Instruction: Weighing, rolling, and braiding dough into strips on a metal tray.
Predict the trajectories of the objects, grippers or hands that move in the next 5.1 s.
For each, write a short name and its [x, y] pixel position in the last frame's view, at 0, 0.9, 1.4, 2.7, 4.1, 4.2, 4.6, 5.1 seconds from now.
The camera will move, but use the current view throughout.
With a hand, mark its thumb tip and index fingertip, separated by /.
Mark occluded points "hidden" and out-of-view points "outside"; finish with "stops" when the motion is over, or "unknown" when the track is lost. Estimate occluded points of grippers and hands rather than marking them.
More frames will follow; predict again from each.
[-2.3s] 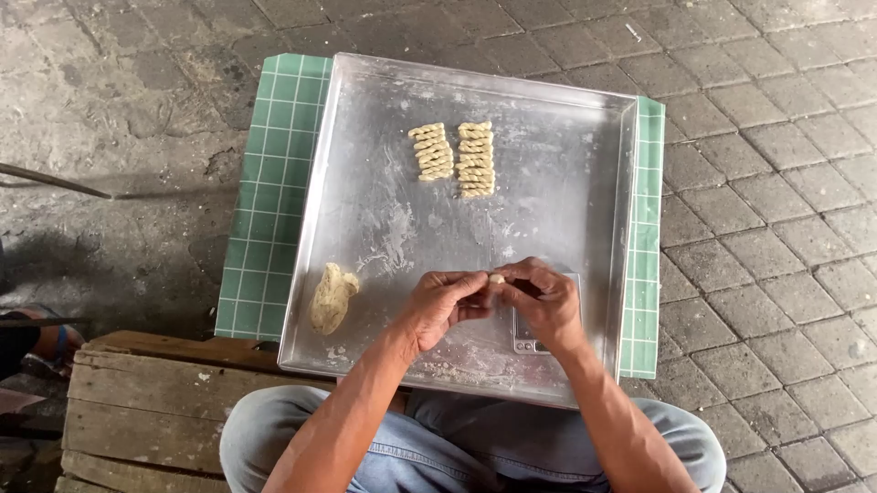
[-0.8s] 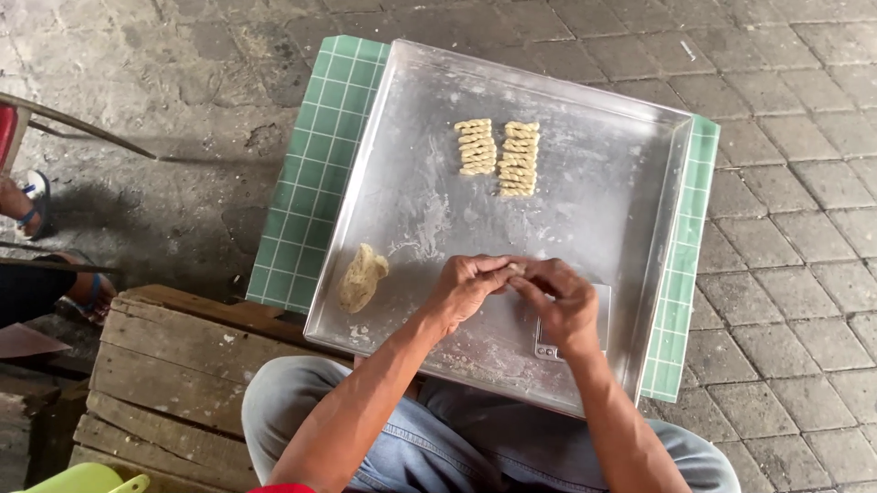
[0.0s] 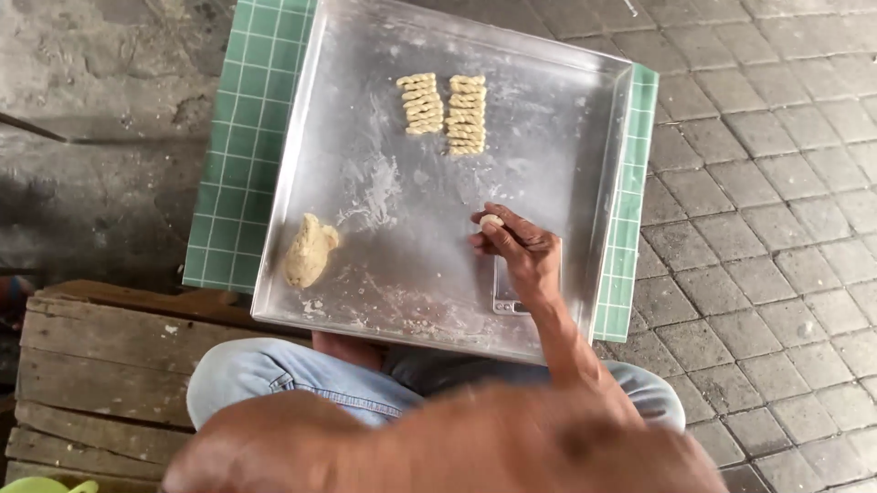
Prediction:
small piece of dough: [491, 222] hidden hidden [474, 252] hidden hidden hidden [391, 265]
left hand: [643, 453]/[631, 405] [439, 232]/[459, 205] [416, 235]/[453, 219] [452, 244]/[473, 238] [472, 266]/[484, 266] [463, 266]/[489, 270] [366, 219]/[413, 199] [247, 183]/[280, 151]
right hand: [488, 226]/[485, 208] [440, 272]/[452, 254] [428, 237]/[458, 180] [459, 266]/[466, 246] [475, 253]/[477, 237] [461, 256]/[465, 201] [405, 271]/[401, 221] [445, 233]/[427, 207]

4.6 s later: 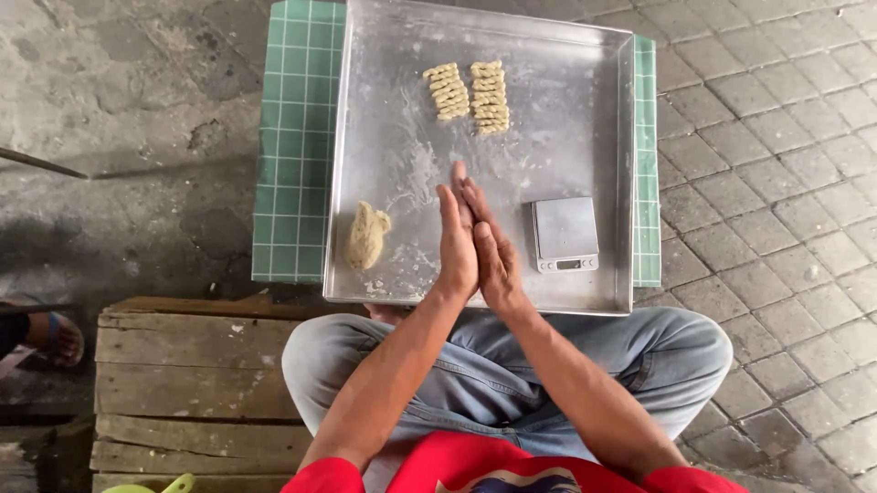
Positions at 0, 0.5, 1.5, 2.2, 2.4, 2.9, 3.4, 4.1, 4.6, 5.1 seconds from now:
left hand: [443, 185]/[469, 169] [337, 165]/[357, 137] [481, 199]/[445, 169] [512, 214]/[456, 177] [504, 196]/[453, 153] [477, 170]/[456, 155] [472, 189]/[420, 170] [478, 157]/[410, 126] [472, 151]/[422, 121] [501, 188]/[434, 157]
right hand: [483, 224]/[471, 184] [504, 194]/[480, 177] [624, 193]/[656, 176] [634, 192]/[653, 177] [629, 194]/[650, 178] [625, 194]/[646, 180] [625, 196]/[647, 182] [634, 195]/[647, 179] stops

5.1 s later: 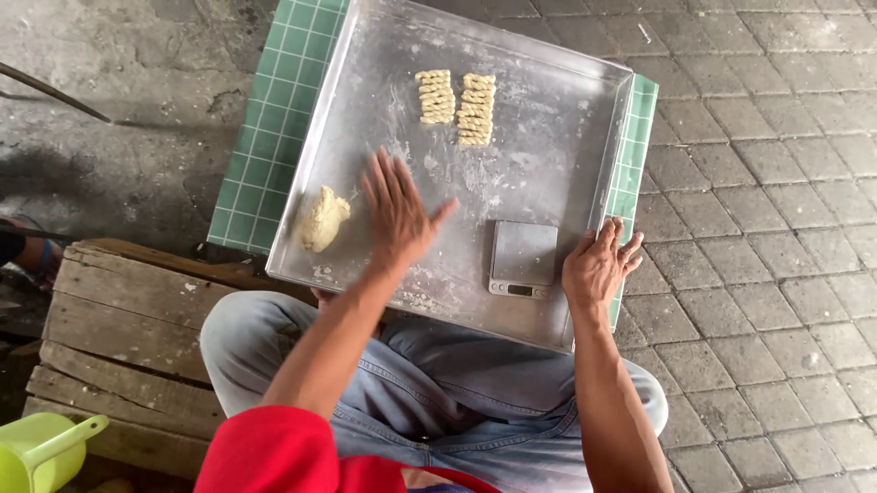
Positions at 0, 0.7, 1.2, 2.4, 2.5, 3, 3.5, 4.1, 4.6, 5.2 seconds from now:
left hand: [455, 201]/[397, 157] [440, 156]/[388, 109] [440, 169]/[400, 123] [428, 134]/[381, 99] [457, 175]/[402, 134] [425, 126]/[378, 88] [483, 224]/[436, 173] [468, 196]/[418, 153] [457, 166]/[417, 124] [422, 124]/[382, 101]

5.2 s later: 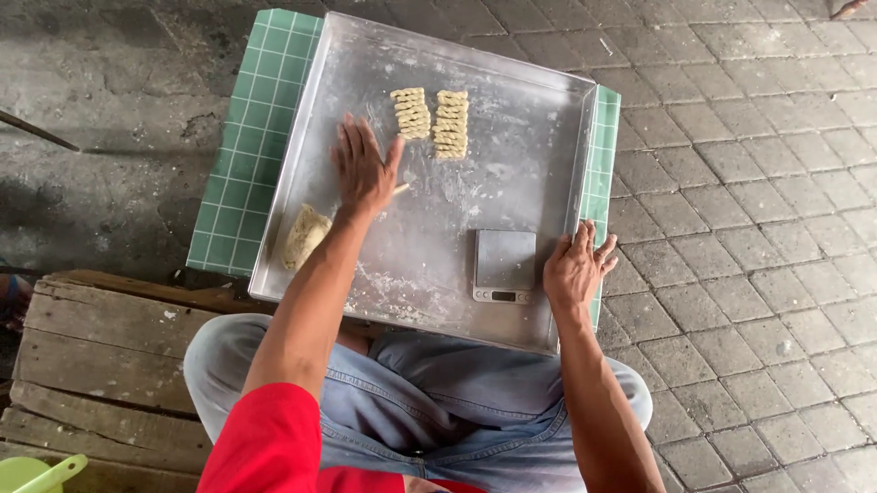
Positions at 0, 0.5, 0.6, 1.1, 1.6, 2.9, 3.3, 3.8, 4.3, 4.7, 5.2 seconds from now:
small piece of dough: [399, 190] hidden hidden hidden hidden hidden [400, 230] [398, 232] [404, 230] [400, 188] [398, 201]
left hand: [401, 140]/[361, 119] [439, 196]/[389, 158] [432, 181]/[381, 145] [447, 195]/[394, 158] [423, 147]/[369, 116] [396, 238]/[397, 202] [413, 273]/[388, 230] [410, 270]/[388, 227] [386, 229]/[387, 227] [386, 204]/[380, 166] [389, 224]/[390, 184]
right hand: [567, 235]/[580, 223] [567, 235]/[581, 222] [566, 237]/[580, 224] [566, 238]/[579, 225] [566, 238]/[580, 225] [401, 232]/[405, 199] [406, 258]/[421, 226] [397, 258]/[414, 223] [424, 228]/[423, 224] [416, 192]/[414, 173] [389, 215]/[404, 182]

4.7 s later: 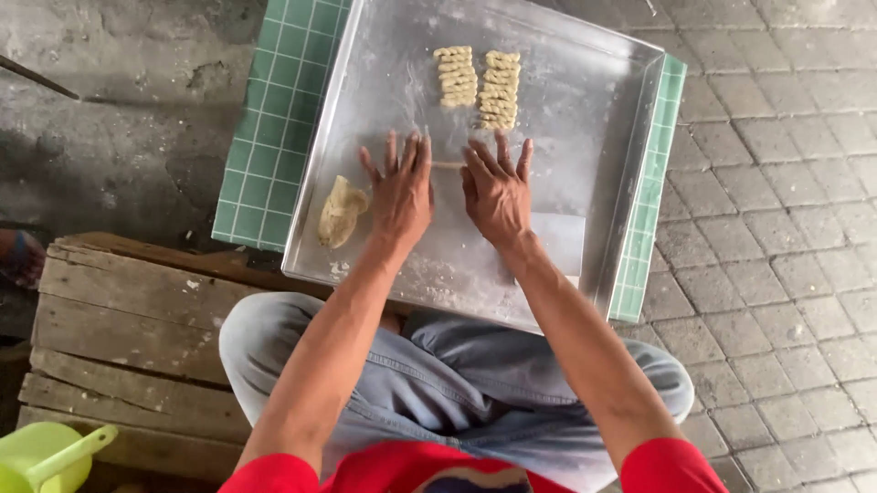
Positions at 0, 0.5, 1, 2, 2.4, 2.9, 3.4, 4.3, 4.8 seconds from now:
small piece of dough: [447, 164] [445, 179] [443, 194] [494, 195] [491, 184] [506, 174] stops
left hand: [429, 181]/[427, 139] [433, 203]/[436, 160] [434, 234]/[423, 188] [496, 207]/[498, 195] [498, 189]/[495, 175] [496, 170]/[478, 179] [503, 180]/[502, 173] [506, 173]/[499, 178] [508, 171]/[502, 181]
right hand: [465, 169]/[464, 149] [436, 194]/[451, 158] [453, 231]/[466, 197] [504, 193]/[506, 191] [503, 194]/[505, 190] [511, 192]/[508, 189] [518, 187]/[514, 186] [507, 186]/[507, 186] [504, 190]/[513, 184]

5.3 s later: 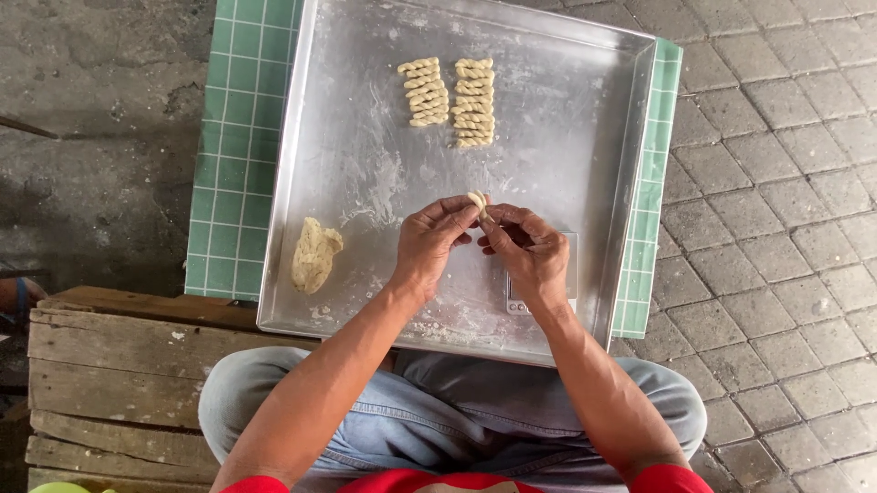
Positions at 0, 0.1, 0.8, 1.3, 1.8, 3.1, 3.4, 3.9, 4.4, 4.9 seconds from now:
small piece of dough: [478, 201] [476, 203] [478, 203] [479, 206] [482, 207] [471, 216] [464, 220] [465, 218] [473, 217] [430, 157]
left hand: [478, 210]/[477, 202] [478, 210]/[473, 201] [477, 209]/[476, 199] [477, 207]/[472, 191] [476, 204]/[474, 192] [464, 208]/[460, 203] [456, 212]/[453, 207] [449, 218]/[450, 206] [458, 229]/[459, 210] [428, 166]/[424, 156]
right hand: [481, 224]/[488, 215] [480, 225]/[488, 216] [484, 224]/[485, 205] [483, 229]/[483, 204] [483, 229]/[482, 206] [483, 220]/[485, 213] [477, 220]/[478, 214] [477, 219]/[479, 211] [479, 220]/[478, 206] [491, 214]/[496, 200]

